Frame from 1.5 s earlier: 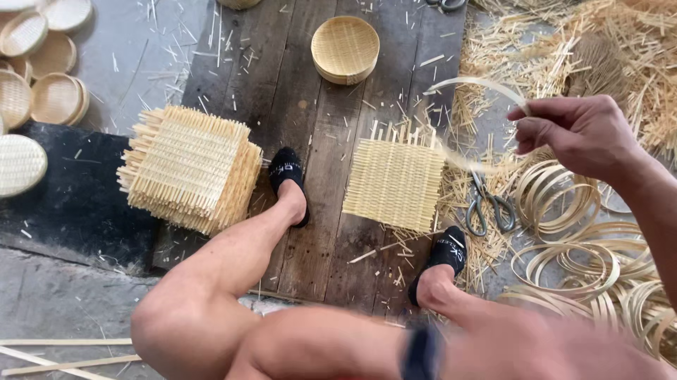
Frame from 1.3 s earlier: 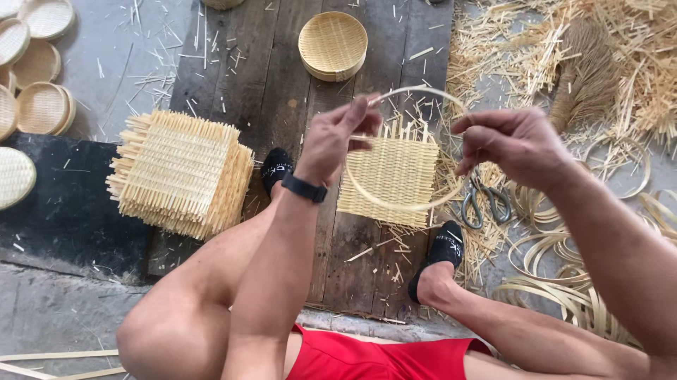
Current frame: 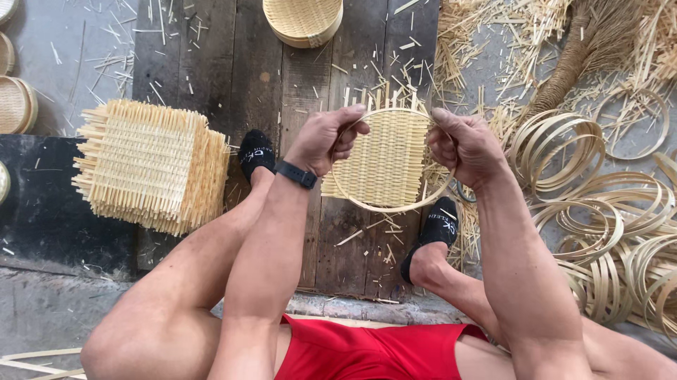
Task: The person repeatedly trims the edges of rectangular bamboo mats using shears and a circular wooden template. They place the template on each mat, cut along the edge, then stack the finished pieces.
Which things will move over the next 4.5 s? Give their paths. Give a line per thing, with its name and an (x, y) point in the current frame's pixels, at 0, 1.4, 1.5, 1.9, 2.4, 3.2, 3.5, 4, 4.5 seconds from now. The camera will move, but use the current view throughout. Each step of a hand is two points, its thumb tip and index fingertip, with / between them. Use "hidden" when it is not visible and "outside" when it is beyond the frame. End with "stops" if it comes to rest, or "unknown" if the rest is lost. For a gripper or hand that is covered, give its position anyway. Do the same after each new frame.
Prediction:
thin bamboo hoop: (389, 159) (375, 157) (373, 155) (372, 151) (374, 147) (376, 132) (381, 131) (405, 133) (394, 136)
woven bamboo mat: (381, 156) (381, 156) (381, 156) (381, 156) (381, 156) (376, 156) (377, 154) (391, 136) (381, 148)
large metal shears: (461, 190) (461, 190) (461, 190) (461, 190) (461, 190) (461, 190) (461, 190) (461, 190) (502, 128)
left hand: (351, 109)/(353, 128) (338, 153)/(334, 148) (337, 151)/(332, 147) (336, 147)/(332, 143) (338, 144)/(333, 139) (374, 98)/(376, 99) (378, 100)/(374, 104) (398, 160)/(401, 142) (417, 145)/(398, 110)
right hand: (443, 111)/(436, 135) (412, 152)/(415, 148) (411, 150)/(414, 147) (408, 145)/(412, 140) (400, 146)/(409, 128) (381, 103)/(380, 89) (390, 89)/(386, 92) (536, 158)/(536, 160) (481, 169)/(490, 160)

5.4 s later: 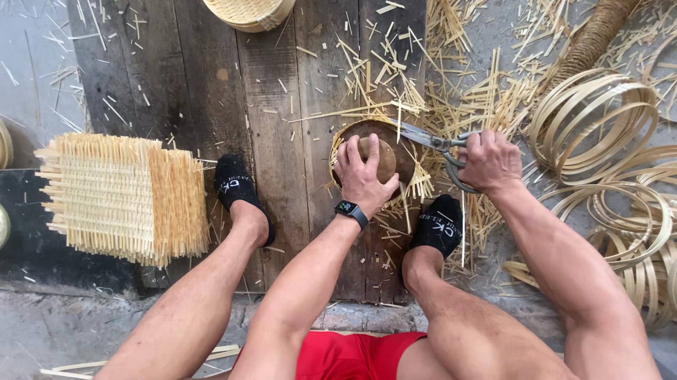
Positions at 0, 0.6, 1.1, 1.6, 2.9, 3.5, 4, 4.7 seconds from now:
large metal shears: (439, 145) (431, 142) (438, 143) (435, 141) (430, 135) (437, 136) (437, 141) (490, 111)
left hand: (395, 177)/(375, 134) (388, 191)/(394, 142) (396, 182)/(386, 135) (391, 189)/(397, 143) (400, 188)/(397, 139) (401, 190)/(392, 135) (390, 197)/(404, 154) (394, 193)/(390, 148)
right hand: (463, 148)/(476, 145) (455, 147)/(472, 142) (458, 146)/(473, 145) (454, 144)/(471, 140) (451, 144)/(472, 133) (462, 137)/(472, 135) (467, 145)/(478, 135) (477, 125)/(497, 131)

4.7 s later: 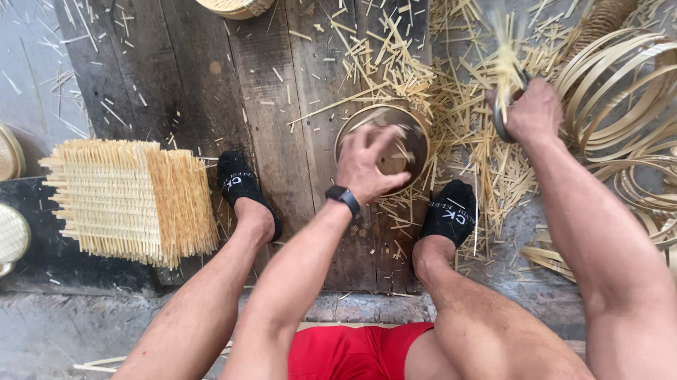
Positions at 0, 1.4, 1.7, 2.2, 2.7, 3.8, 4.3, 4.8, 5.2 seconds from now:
thin bamboo hoop: (383, 149) (395, 164) (395, 152) (386, 146) (368, 139) outside stops
woven bamboo mat: hidden hidden hidden (384, 143) (368, 139) outside stops
round dark wooden template: (384, 149) (395, 167) (396, 153) (392, 150) (434, 161) (437, 174) (432, 167) (424, 171) (425, 168)
left hand: (401, 181)/(395, 134) (356, 160)/(351, 155) (362, 176)/(364, 172) (361, 172)/(359, 158) (328, 136)/(338, 132) outside outside outside outside
right hand: (491, 101)/(514, 107) (434, 164)/(435, 163) (429, 170)/(426, 170) (431, 165)/(435, 157) (450, 175)/(443, 146) (466, 183)/(458, 159) (457, 183)/(457, 150) (450, 183)/(454, 143) (450, 181)/(452, 142)

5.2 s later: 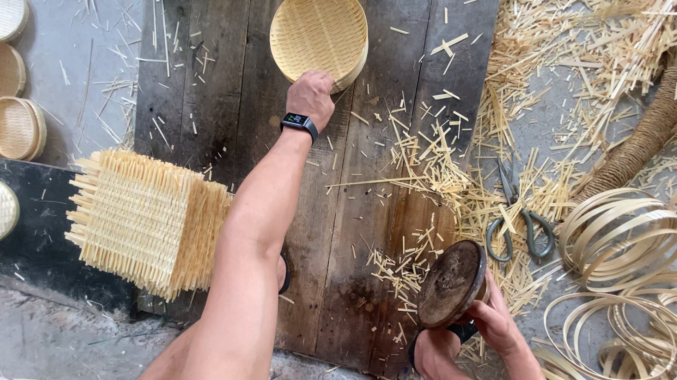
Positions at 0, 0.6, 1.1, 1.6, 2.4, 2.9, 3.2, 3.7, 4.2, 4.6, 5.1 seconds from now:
thin bamboo hoop: (318, 38) (320, 61) stops
woven bamboo mat: (318, 37) (319, 60) stops
round dark wooden template: (452, 284) (427, 239) (425, 244) (411, 243) hidden hidden hidden hidden hidden hidden hidden
woven bamboo mat: (133, 221) (133, 221) (128, 221) (322, 195) (406, 240) (405, 246) stops
thin bamboo hoop: hidden hidden hidden hidden hidden hidden outside outside outside (438, 350) (426, 344)
left hand: (322, 82)/(332, 80) (308, 135)/(298, 104) (191, 246)/(149, 222) (317, 264)/(330, 238) (362, 233)/(355, 224) (361, 240)/(342, 219) (350, 227)/(323, 204) outside (419, 309)/(431, 364) (371, 278)/(383, 304) (378, 258)/(376, 287)
right hand: (471, 302)/(472, 259) (441, 250)/(436, 233) (452, 266)/(442, 259) (480, 267)/(455, 264) (448, 254)/(455, 248) (583, 271)/(597, 277) (651, 285)/(647, 283) outside outside (554, 317)/(522, 328) (503, 314)/(486, 342)

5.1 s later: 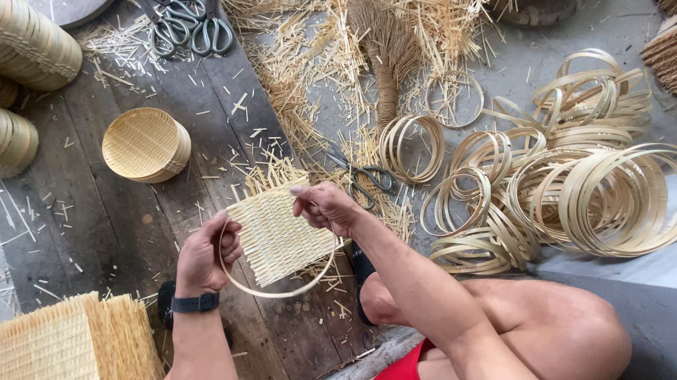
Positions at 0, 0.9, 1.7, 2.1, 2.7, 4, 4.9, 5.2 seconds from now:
woven bamboo mat: (282, 231) (282, 231) (282, 231) (282, 231) (282, 231) (285, 211) (282, 203) (288, 218)
thin bamboo hoop: (278, 243) (270, 223) (283, 223) (282, 223) (283, 223) (287, 217) (282, 203) (289, 221)
left hand: (217, 213)/(225, 230) (216, 224)/(231, 227) (249, 238)/(242, 236) (251, 239)/(246, 238) (253, 241)/(246, 238) (268, 190)/(269, 184) (281, 208)/(263, 191) (306, 254)/(314, 238)
right hand: (295, 190)/(302, 213) (299, 194)/(297, 188) (311, 203)/(313, 198) (309, 206)/(312, 201) (309, 204)/(311, 197) (280, 257)/(263, 225) (368, 172)/(384, 169) (362, 197)/(371, 184)

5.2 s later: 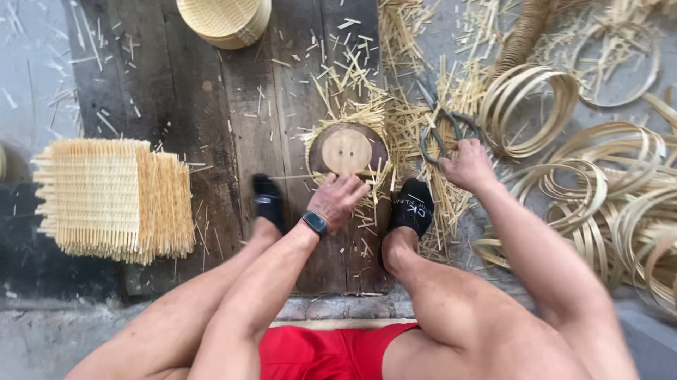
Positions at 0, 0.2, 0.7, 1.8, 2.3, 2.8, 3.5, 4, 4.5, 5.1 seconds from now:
large metal shears: (443, 120) (439, 119) (455, 151) (404, 142) (397, 138) (405, 142) (402, 142) (397, 141) (388, 139) (399, 142)
left hand: (353, 197)/(367, 185) (354, 172)/(362, 156) (365, 172)/(366, 127) (359, 174)/(345, 126) (350, 180)/(352, 130) (365, 166)/(323, 128) (361, 178)/(346, 130) (365, 171)/(343, 128) (349, 187)/(363, 144) (355, 181)/(353, 135)
right hand: (438, 159)/(454, 146) (438, 150)/(462, 122) (432, 158)/(447, 171) (420, 140)/(432, 137) (409, 142)/(430, 132) (415, 151)/(438, 138) (413, 142)/(431, 140) (412, 144)/(426, 134) (410, 140)/(424, 131) (415, 136)/(428, 138)

